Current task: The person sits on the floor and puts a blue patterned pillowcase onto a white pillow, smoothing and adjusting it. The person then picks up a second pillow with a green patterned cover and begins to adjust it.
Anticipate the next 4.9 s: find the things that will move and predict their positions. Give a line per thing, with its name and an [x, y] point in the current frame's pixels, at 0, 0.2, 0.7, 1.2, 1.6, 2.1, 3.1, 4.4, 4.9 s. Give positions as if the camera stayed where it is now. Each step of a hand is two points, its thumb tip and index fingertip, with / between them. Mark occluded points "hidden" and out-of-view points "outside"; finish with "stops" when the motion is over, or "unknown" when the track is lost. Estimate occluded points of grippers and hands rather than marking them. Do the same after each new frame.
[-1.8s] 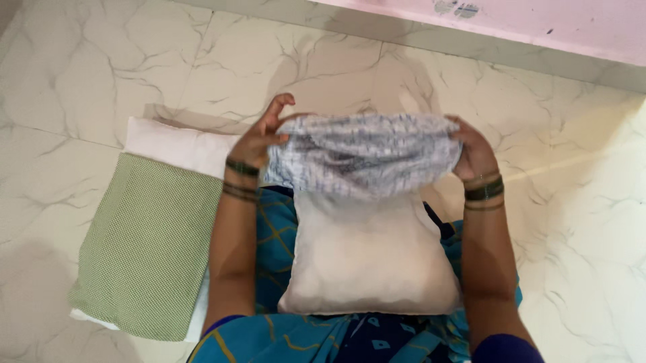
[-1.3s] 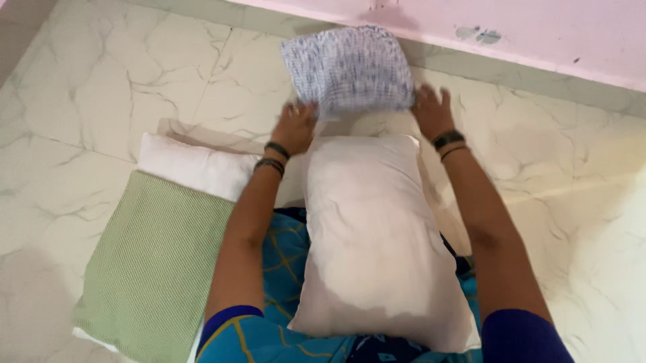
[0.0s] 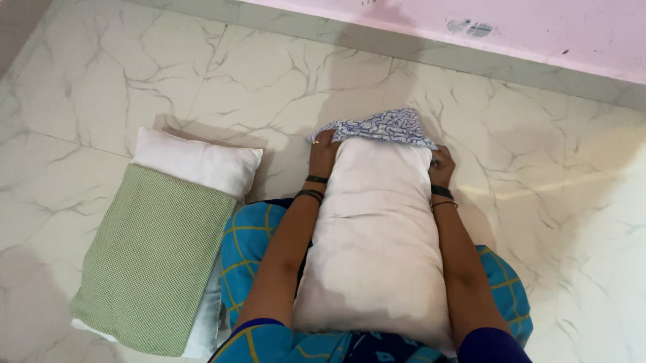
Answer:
white pillow: [376, 237] [373, 234] [376, 240] [375, 235] [375, 229] [371, 236] [380, 215] [383, 215] [392, 200]
blue patterned pillowcase: [378, 128] [377, 128] [370, 145] [368, 139] [375, 130] [369, 148] [387, 136] [389, 148] [393, 133]
left hand: [338, 144]/[338, 141] [333, 140]/[333, 141] [319, 159]/[321, 148] [326, 157]/[320, 141] [327, 146]/[324, 143] [337, 169]/[335, 146] [330, 153]/[337, 144] [336, 179]/[337, 159] [343, 160]/[340, 152]
right hand: [431, 151]/[429, 144] [424, 158]/[427, 147] [410, 176]/[411, 167] [413, 173]/[411, 158] [412, 175]/[410, 161] [397, 182]/[402, 166] [433, 174]/[436, 162] [427, 194]/[431, 178] [424, 182]/[427, 169]

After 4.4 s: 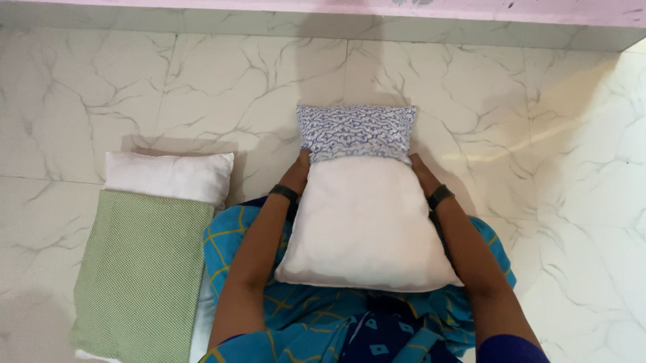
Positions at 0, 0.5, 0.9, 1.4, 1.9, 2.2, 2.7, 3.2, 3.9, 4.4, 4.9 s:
white pillow: [363, 200] [369, 183] [365, 185] [365, 183] [364, 181] [369, 176] [370, 161] stops
blue patterned pillowcase: [357, 132] [359, 117] [358, 119] [359, 127] [359, 126] [361, 118] [360, 106] [365, 111] [364, 110] [365, 118] [364, 122]
left hand: [311, 173]/[308, 152] [315, 153]/[311, 145] [307, 162]/[306, 148] [324, 169]/[321, 161] [302, 186]/[303, 166] [323, 177]/[315, 152] [310, 161]/[311, 156] [333, 177]/[328, 164] [328, 166]/[336, 149] [340, 166]/[362, 153] [331, 167]/[333, 162]
right hand: [403, 171]/[404, 155] [397, 160]/[398, 146] [414, 160]/[411, 150] [406, 165]/[403, 157] [417, 183]/[407, 165] [409, 177]/[413, 149] [414, 154]/[414, 144] [412, 166]/[417, 153] [408, 165]/[410, 152] [411, 177]/[402, 175] [419, 178]/[411, 177]

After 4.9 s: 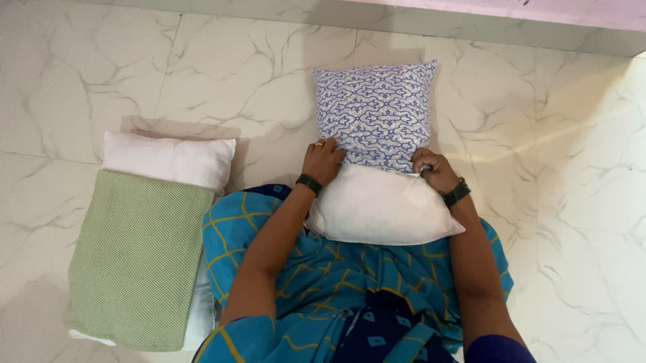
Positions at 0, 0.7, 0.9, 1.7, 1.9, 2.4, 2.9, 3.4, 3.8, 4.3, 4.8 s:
white pillow: [378, 158] [375, 159] [376, 161] [384, 141] [386, 135] [387, 119] [382, 124] [383, 114] [378, 120] [374, 114] [372, 110]
blue patterned pillowcase: [374, 117] [372, 112] [373, 118] [373, 93] [375, 89] [375, 73] [374, 86] [375, 76] [375, 85] [370, 87] [370, 94]
left hand: [338, 160]/[341, 155] [346, 156]/[347, 150] [342, 160]/[346, 156] [327, 157]/[321, 132] [336, 151]/[327, 128] [316, 139]/[319, 120] [338, 157]/[335, 148] [331, 153]/[331, 136] [340, 163]/[336, 146] [338, 155]/[323, 149] [328, 152]/[326, 152]
right hand: [426, 177]/[418, 175] [415, 158]/[414, 155] [412, 165]/[413, 165] [431, 157]/[439, 137] [440, 150]/[440, 137] [479, 143]/[462, 126] [439, 151]/[436, 143] [466, 143]/[452, 130] [422, 164]/[427, 146] [432, 153]/[435, 144] [428, 156]/[436, 159]

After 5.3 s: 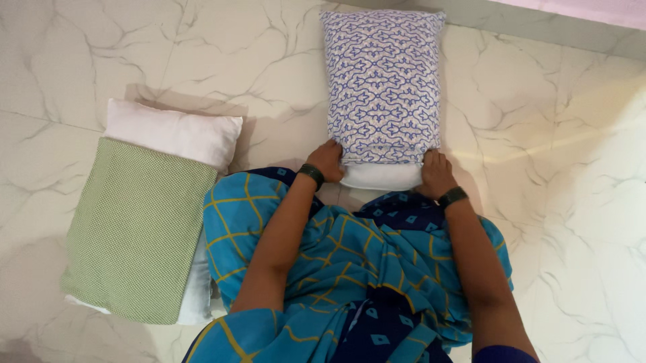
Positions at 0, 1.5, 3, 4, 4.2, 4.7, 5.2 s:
white pillow: [384, 99] [385, 80] stops
left hand: [339, 168]/[338, 157] [320, 160]/[307, 145] [328, 163]/[325, 154] [372, 185]/[370, 183] [366, 177]/[368, 173] [366, 172]/[365, 169] [360, 157]/[358, 155]
right hand: [414, 190]/[426, 155] [435, 162]/[443, 156] [389, 181]/[387, 178] [368, 165]/[366, 152] [370, 167]/[369, 155] [395, 168]/[406, 145] [412, 168]/[427, 152]

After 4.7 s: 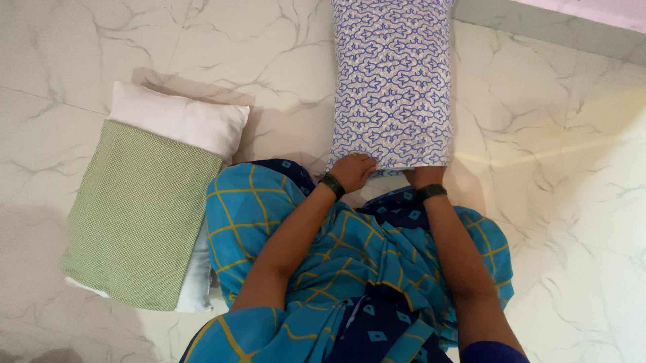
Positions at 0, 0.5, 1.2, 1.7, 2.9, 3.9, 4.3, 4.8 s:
white pillow: [393, 79] [394, 80] [390, 80] [380, 77] [389, 80] [388, 93] [380, 103] [376, 104]
blue patterned pillowcase: [393, 79] [394, 80] [390, 80] [380, 77] [388, 84] [388, 95] [380, 103] [376, 104]
left hand: [373, 170]/[373, 167] [368, 155]/[366, 152] [369, 184]/[371, 164] [354, 189]/[367, 171] [338, 169]/[332, 159] [336, 162]/[310, 141] [348, 177]/[333, 176] [329, 120]/[331, 112]
right hand: [402, 167]/[415, 145] [419, 168]/[434, 153] [422, 168]/[431, 170] [391, 170]/[382, 160] [447, 171]/[447, 163] [443, 157]/[443, 157] [427, 163]/[448, 138] [441, 161]/[478, 146]

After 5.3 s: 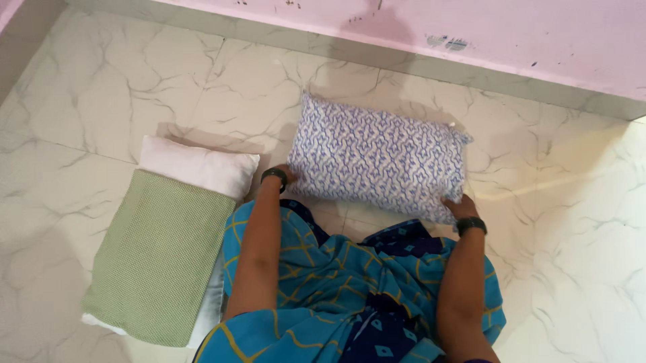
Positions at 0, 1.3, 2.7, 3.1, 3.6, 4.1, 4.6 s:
left hand: [297, 172]/[291, 167] [392, 163]/[394, 145] [342, 145]/[327, 128] [335, 151]/[316, 134] [334, 150]/[316, 133] [344, 152]/[331, 135] [362, 160]/[362, 139]
right hand: [437, 195]/[446, 192] [393, 160]/[402, 143] [397, 157]/[405, 139] [397, 156]/[405, 138] [396, 153]/[404, 136] [385, 152]/[394, 133] [362, 159]/[368, 140]

